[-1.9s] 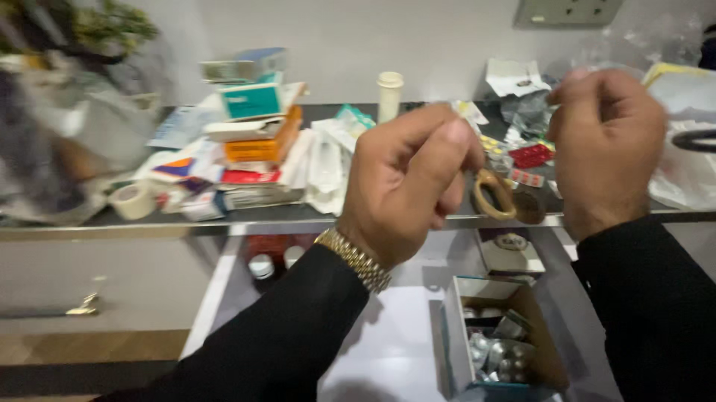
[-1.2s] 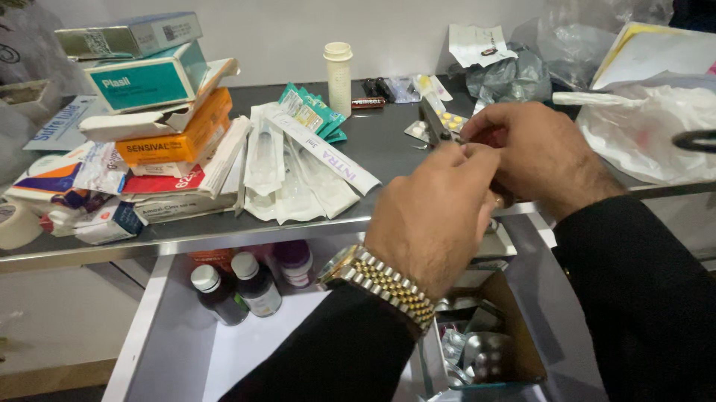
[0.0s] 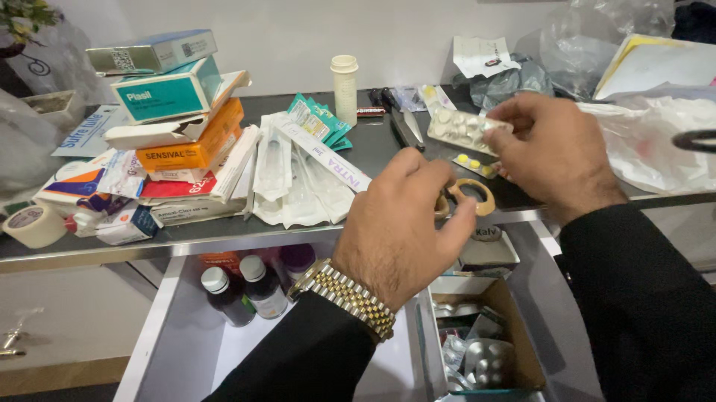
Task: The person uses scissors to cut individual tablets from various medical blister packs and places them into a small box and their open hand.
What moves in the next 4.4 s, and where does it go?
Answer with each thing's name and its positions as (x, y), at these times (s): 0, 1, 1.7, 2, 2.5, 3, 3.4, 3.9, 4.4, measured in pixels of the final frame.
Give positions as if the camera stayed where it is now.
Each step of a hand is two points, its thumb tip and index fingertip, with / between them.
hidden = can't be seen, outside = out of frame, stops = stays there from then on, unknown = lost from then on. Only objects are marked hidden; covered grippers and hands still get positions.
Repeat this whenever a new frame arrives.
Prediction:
white blister pack with round tablets: (467, 131) (394, 143) (343, 93) (346, 88) (363, 85) (374, 99) (360, 95) (348, 83) hidden
left hand: (471, 204)/(451, 186) (323, 106)/(329, 94) (352, 99)/(349, 110) (347, 97)/(352, 109) (347, 95)/(357, 110) (350, 99)/(366, 121) (347, 95)/(364, 118) (352, 89)/(358, 102) (399, 124)/(384, 67)
right hand: (488, 134)/(495, 119) (451, 124)/(444, 115) (434, 132)/(416, 80) (427, 145)/(399, 101) (432, 130)/(424, 64) (433, 135)/(436, 43) (410, 157)/(384, 86) (423, 105)/(438, 69) (457, 83)/(475, 34)

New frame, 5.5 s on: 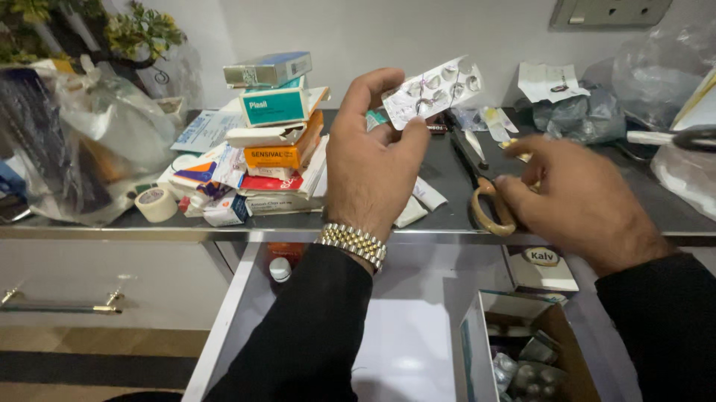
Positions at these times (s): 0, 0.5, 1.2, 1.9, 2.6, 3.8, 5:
scissors with tan handles: (483, 181) (483, 190) (506, 205) (491, 144) (470, 169) (463, 176) (473, 178)
white blister pack with round tablets: (433, 93) (432, 103) (435, 96) (418, 76) (411, 73) (410, 67) (362, 70)
left hand: (423, 121)/(402, 77) (424, 129)/(403, 86) (428, 121)/(407, 80) (409, 106)/(380, 67) (406, 105)/(381, 54) (400, 100)/(374, 56) (377, 86)/(344, 47)
right hand: (504, 177)/(516, 147) (487, 212)/(507, 189) (523, 217)/(544, 243) (510, 154)/(477, 193) (456, 204)/(455, 211) (479, 198)/(488, 233) (494, 205)/(499, 228)

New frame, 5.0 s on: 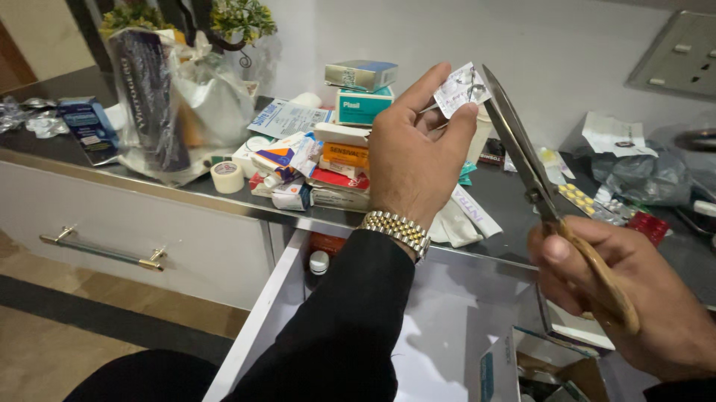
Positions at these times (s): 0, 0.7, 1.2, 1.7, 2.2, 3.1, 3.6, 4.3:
scissors with tan handles: (546, 210) (542, 216) (544, 215) (544, 216) (550, 218) (548, 222) (545, 221) (540, 228)
white blister pack with round tablets: (461, 90) (463, 83) (470, 83) (472, 87) (482, 97) (477, 95) (479, 97) (474, 102)
left hand: (475, 108)/(447, 66) (477, 106)/(450, 58) (482, 109)/(455, 61) (485, 113)/(459, 65) (493, 125)/(470, 74) (489, 124)/(463, 74) (490, 126)/(465, 76) (489, 127)/(468, 78)
right hand: (552, 240)/(549, 264) (547, 251)/(549, 271) (545, 251)/(550, 273) (545, 260)/(553, 281) (558, 251)/(556, 274) (554, 257)/(563, 283) (547, 261)/(561, 287) (534, 264)/(556, 294)

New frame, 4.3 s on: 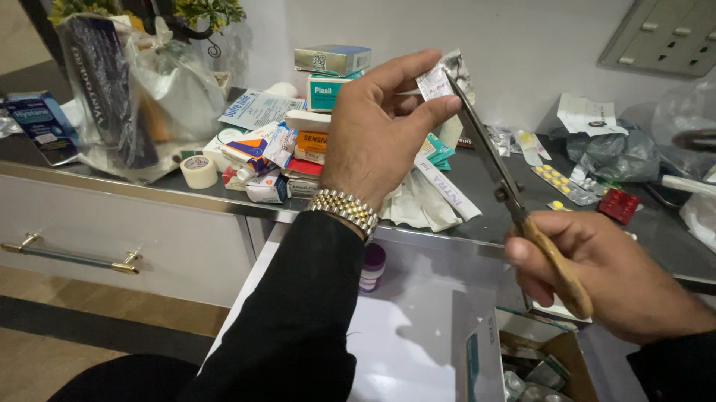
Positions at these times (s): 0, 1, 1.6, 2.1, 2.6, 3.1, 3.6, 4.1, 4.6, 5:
scissors with tan handles: (515, 207) (520, 206) (520, 205) (519, 207) (511, 211) (559, 183) (510, 180) (500, 183) (494, 192) (512, 204)
white blister pack with round tablets: (442, 80) (419, 68) (424, 72) (429, 74) (422, 67) (451, 90) (478, 122) (485, 123) (483, 136) (491, 157)
left hand: (458, 105)/(435, 56) (423, 85)/(414, 42) (429, 89)/(419, 48) (429, 87)/(421, 53) (420, 80)/(414, 49) (444, 103)/(442, 73) (477, 134)/(476, 103) (485, 141)/(485, 112) (478, 125)/(473, 142) (491, 139)/(489, 164)
right hand: (510, 242)/(533, 270) (520, 243)/(533, 264) (517, 241)/(531, 264) (516, 248)/(533, 266) (514, 257)/(537, 271) (541, 209)/(552, 235) (511, 191)/(539, 205) (502, 195)/(542, 203) (505, 200)/(536, 209) (514, 147)/(496, 154)

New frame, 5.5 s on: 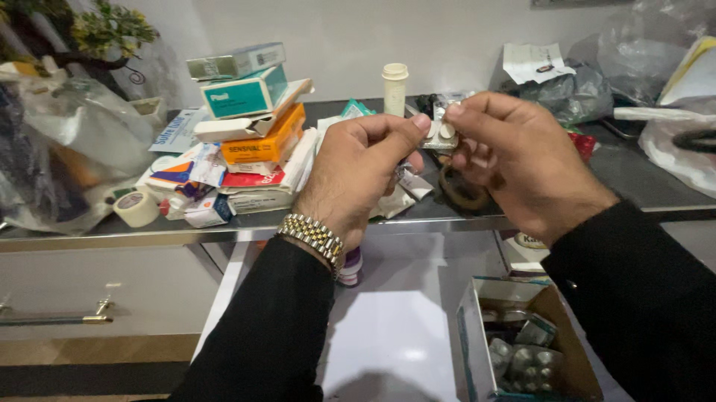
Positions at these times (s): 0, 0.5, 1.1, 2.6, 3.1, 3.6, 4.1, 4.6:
white blister pack with round tablets: (441, 131) (424, 123) (436, 121) (438, 135) (104, 203) outside hidden hidden
left hand: (425, 123)/(428, 145) (406, 113)/(418, 129) (418, 118)/(425, 136) (417, 134)/(428, 127) (324, 135)/(348, 126) outside outside outside
right hand: (455, 109)/(454, 128) (451, 131)/(441, 119) (459, 128)/(446, 116) (441, 143)/(439, 147) unknown

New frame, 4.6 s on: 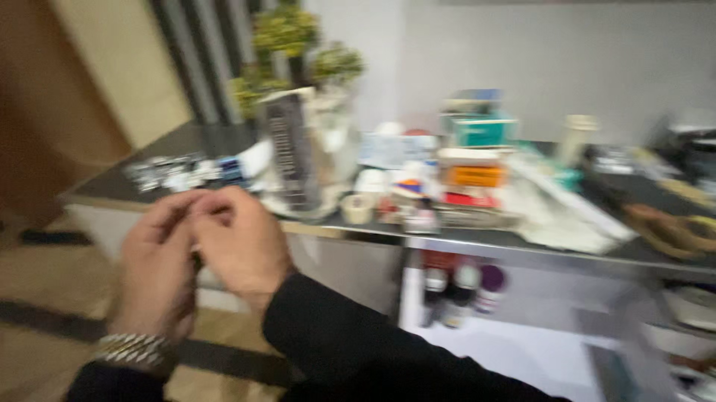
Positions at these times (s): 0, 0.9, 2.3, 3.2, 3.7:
silver section of empty blisters: hidden (655, 160) (654, 167) (655, 170) (674, 168)
left hand: (201, 212)/(209, 195) (618, 165)/(622, 147) (661, 188)/(635, 144) (654, 194)/(641, 144) (667, 165)/(654, 187)
right hand: (198, 215)/(198, 214) (626, 148)/(632, 128) outside (698, 220)/(660, 166) (715, 179)/(692, 155)

